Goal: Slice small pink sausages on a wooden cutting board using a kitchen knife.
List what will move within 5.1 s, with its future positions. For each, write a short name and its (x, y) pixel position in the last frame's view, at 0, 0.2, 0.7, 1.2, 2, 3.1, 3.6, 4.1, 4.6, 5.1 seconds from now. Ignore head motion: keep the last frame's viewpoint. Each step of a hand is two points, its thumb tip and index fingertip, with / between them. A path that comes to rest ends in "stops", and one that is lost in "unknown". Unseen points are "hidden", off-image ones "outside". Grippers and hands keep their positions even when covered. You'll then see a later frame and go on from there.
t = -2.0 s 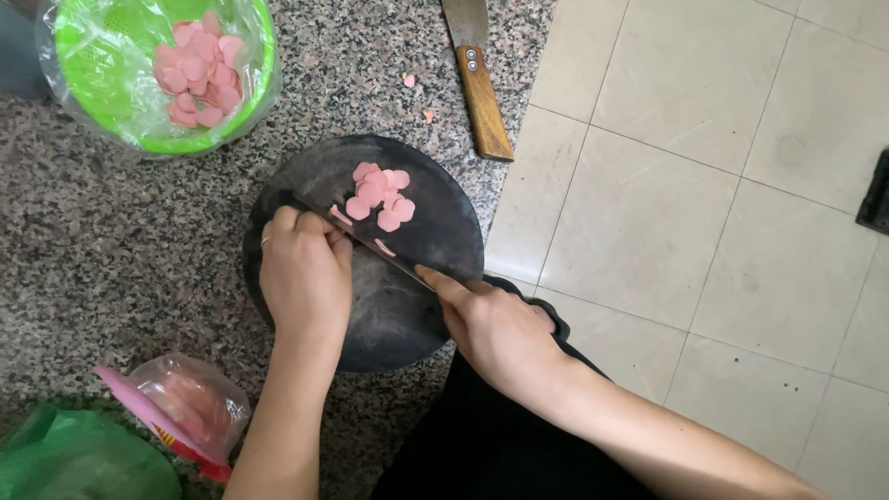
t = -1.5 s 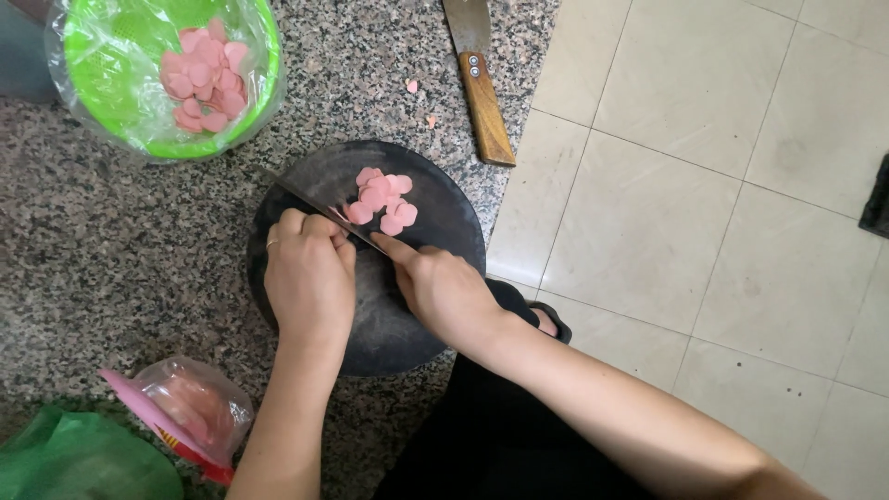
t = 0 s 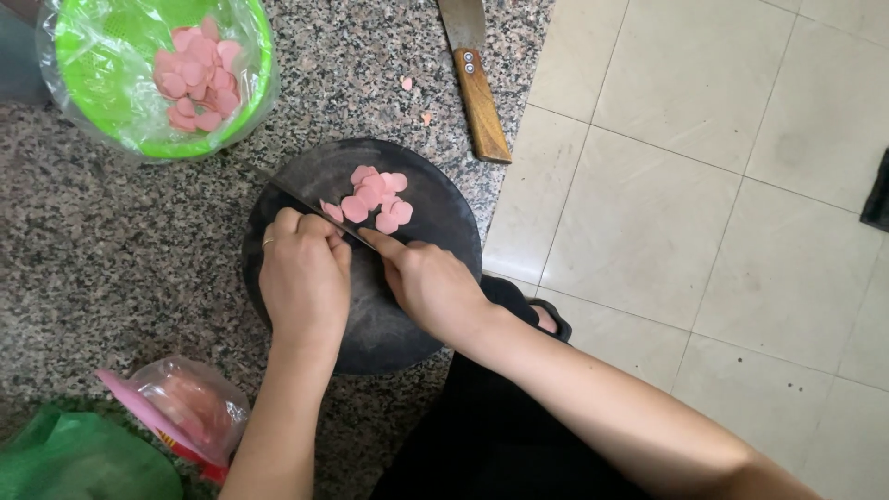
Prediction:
rectangular kitchen knife with wooden handle: (351, 233) (358, 231) (393, 266) (352, 238) (383, 257) (392, 262) (344, 231) (374, 255) (366, 250) (332, 223)
right hand: (393, 264)/(367, 234) (400, 265)/(375, 236) (449, 302)/(419, 270) (398, 268)/(372, 240) (438, 295)/(408, 263) (447, 300)/(420, 268) (391, 263)/(366, 233) (432, 293)/(403, 261) (416, 281)/(388, 250) (380, 254)/(354, 229)

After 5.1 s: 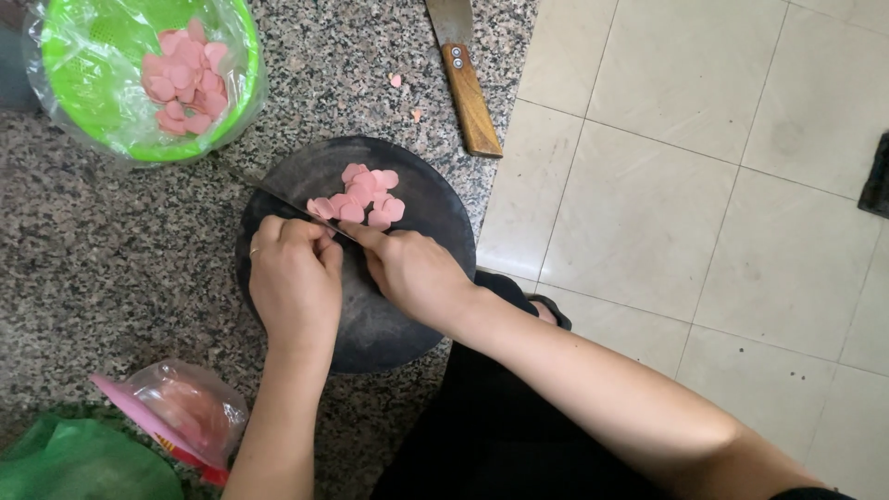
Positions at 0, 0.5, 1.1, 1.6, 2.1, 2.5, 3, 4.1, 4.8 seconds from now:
rectangular kitchen knife with wooden handle: (326, 224) (360, 235) (379, 257) (425, 160) (425, 155) (424, 154) (424, 152) (427, 163) (426, 161)
small pink sausage: (324, 240) hidden hidden hidden (268, 243) stops
bunch of pink sausage slices: (363, 196) (363, 196) (363, 196) (363, 196) (363, 196) (354, 183) (369, 191) (169, 64) (158, 63)
left hand: (325, 246)/(320, 243) (310, 255)/(318, 245) (310, 201)/(301, 196) (349, 217)/(336, 205) (374, 230)/(363, 226) (361, 215)/(358, 139) (368, 202)/(376, 184) (234, 115)/(245, 100) (367, 222)/(372, 221)
right hand: (375, 253)/(349, 229) (413, 282)/(391, 239) (413, 298)/(395, 250) (432, 190)/(429, 182) (427, 181)/(426, 182) (425, 180)/(423, 186) (424, 181)/(425, 188) (424, 193)/(427, 199) (424, 188)/(426, 198)

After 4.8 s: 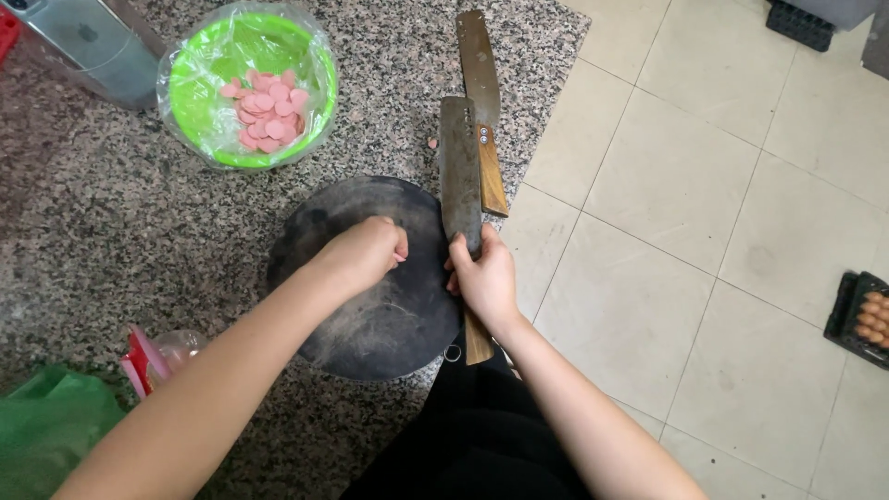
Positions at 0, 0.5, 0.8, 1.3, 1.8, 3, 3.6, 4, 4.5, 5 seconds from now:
rectangular kitchen knife with wooden handle: (463, 215) (465, 217) (464, 222) (462, 226) (461, 229) (420, 285) (438, 299) (432, 297) (415, 275) (397, 262)
small pink sausage: (338, 255) (338, 255) (338, 255) (376, 248) (379, 244) (387, 249) (396, 244) (399, 241) (400, 240) (405, 247)
left hand: (399, 263)/(403, 263) (280, 126)/(256, 80) (366, 242)/(350, 217) (384, 264)/(381, 244) (377, 265)/(369, 235) (385, 257)/(378, 264) (383, 253)/(375, 270) (382, 253)/(374, 277) (384, 258)/(375, 272) (376, 267)/(374, 269)
right hand: (457, 238)/(458, 247) (459, 242)/(461, 246) (458, 244)/(459, 254) (456, 247)/(456, 256) (456, 251)/(456, 259) (447, 318)/(433, 290) (475, 339)/(459, 310) (468, 331)/(451, 308) (447, 305)/(431, 282) (425, 290)/(410, 265)

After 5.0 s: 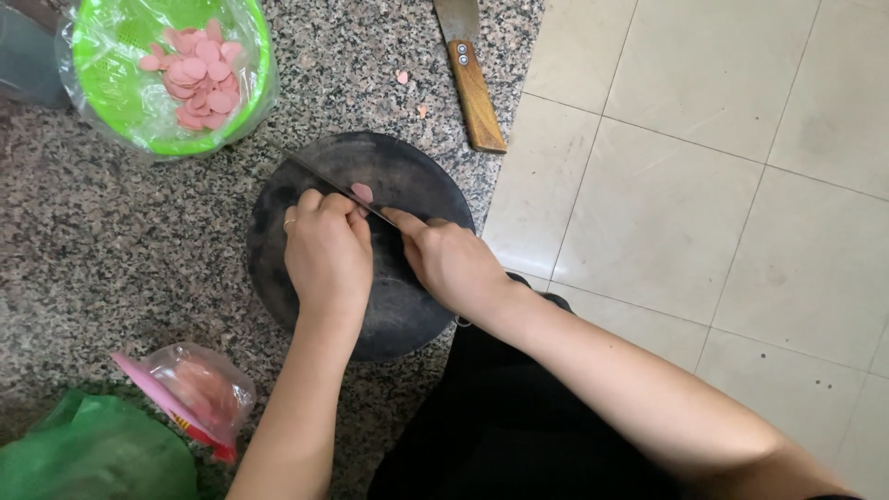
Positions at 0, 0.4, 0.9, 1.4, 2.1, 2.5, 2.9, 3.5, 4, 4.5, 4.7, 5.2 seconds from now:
rectangular kitchen knife with wooden handle: (375, 212) (411, 242) (413, 246) (369, 216) (414, 246) (382, 223) (376, 214) (412, 246) (375, 221) (397, 230) (406, 243) (391, 232)
right hand: (411, 239)/(391, 213) (454, 277)/(432, 247) (461, 278)/(438, 249) (410, 245)/(389, 219) (467, 282)/(442, 253) (427, 254)/(405, 229) (415, 245)/(395, 221) (461, 283)/(436, 252) (417, 249)/(398, 225) (440, 260)/(421, 234) (458, 277)/(431, 248) (437, 263)/(418, 239)

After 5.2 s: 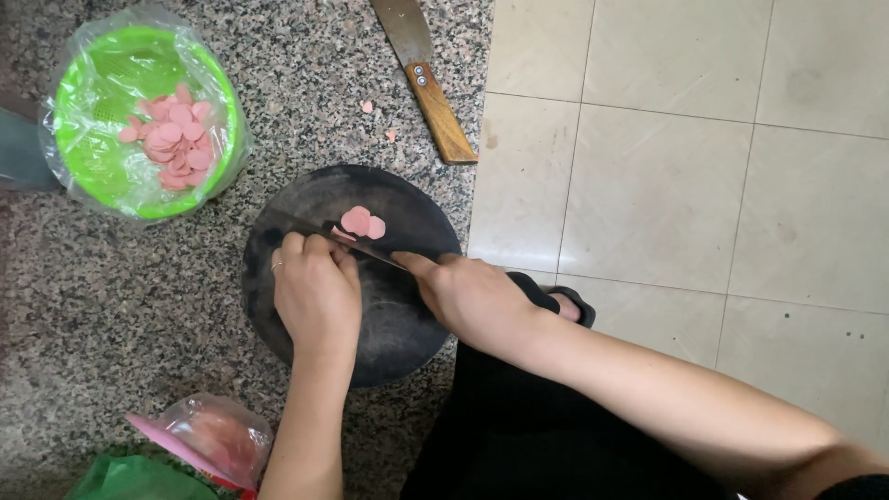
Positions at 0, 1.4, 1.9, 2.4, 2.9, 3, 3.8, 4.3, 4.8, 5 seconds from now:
rectangular kitchen knife with wooden handle: (378, 256) (368, 253) (351, 247) (393, 268) (360, 251) (349, 247) (387, 268) (341, 247) (346, 254) (354, 254)
right hand: (426, 280)/(407, 258) (416, 274)/(391, 253) (396, 271)/(373, 252) (452, 297)/(425, 273) (406, 272)/(386, 253) (395, 268)/(373, 249) (442, 291)/(419, 269) (385, 268)/(361, 248) (389, 277)/(368, 255) (397, 276)/(373, 253)

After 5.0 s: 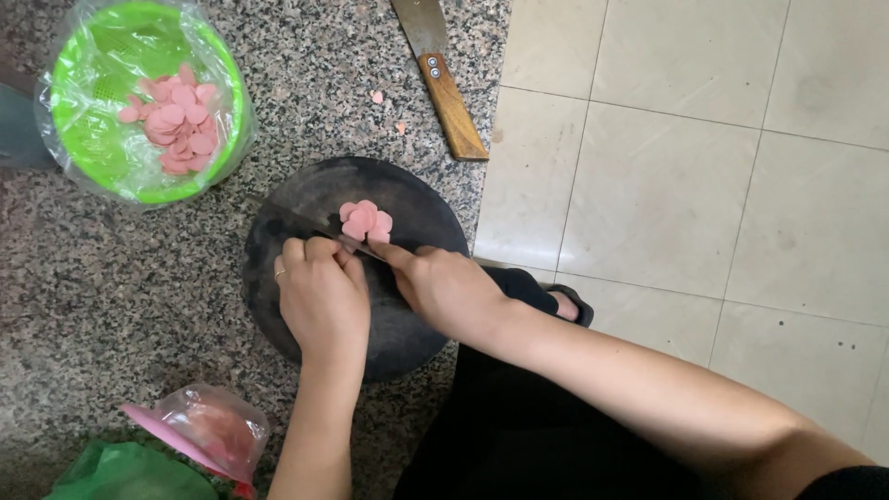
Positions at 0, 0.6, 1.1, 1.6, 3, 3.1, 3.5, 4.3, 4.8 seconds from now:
rectangular kitchen knife with wooden handle: (361, 247) (378, 240) (376, 258) (394, 258) (351, 246) (359, 250) (396, 275) (339, 245) (394, 279)
right hand: (404, 271)/(380, 246) (420, 271)/(397, 244) (417, 283)/(394, 254) (429, 282)/(405, 256) (392, 267)/(366, 243) (401, 274)/(379, 251) (449, 304)/(423, 276) (379, 270)/(358, 244) (449, 305)/(422, 277)

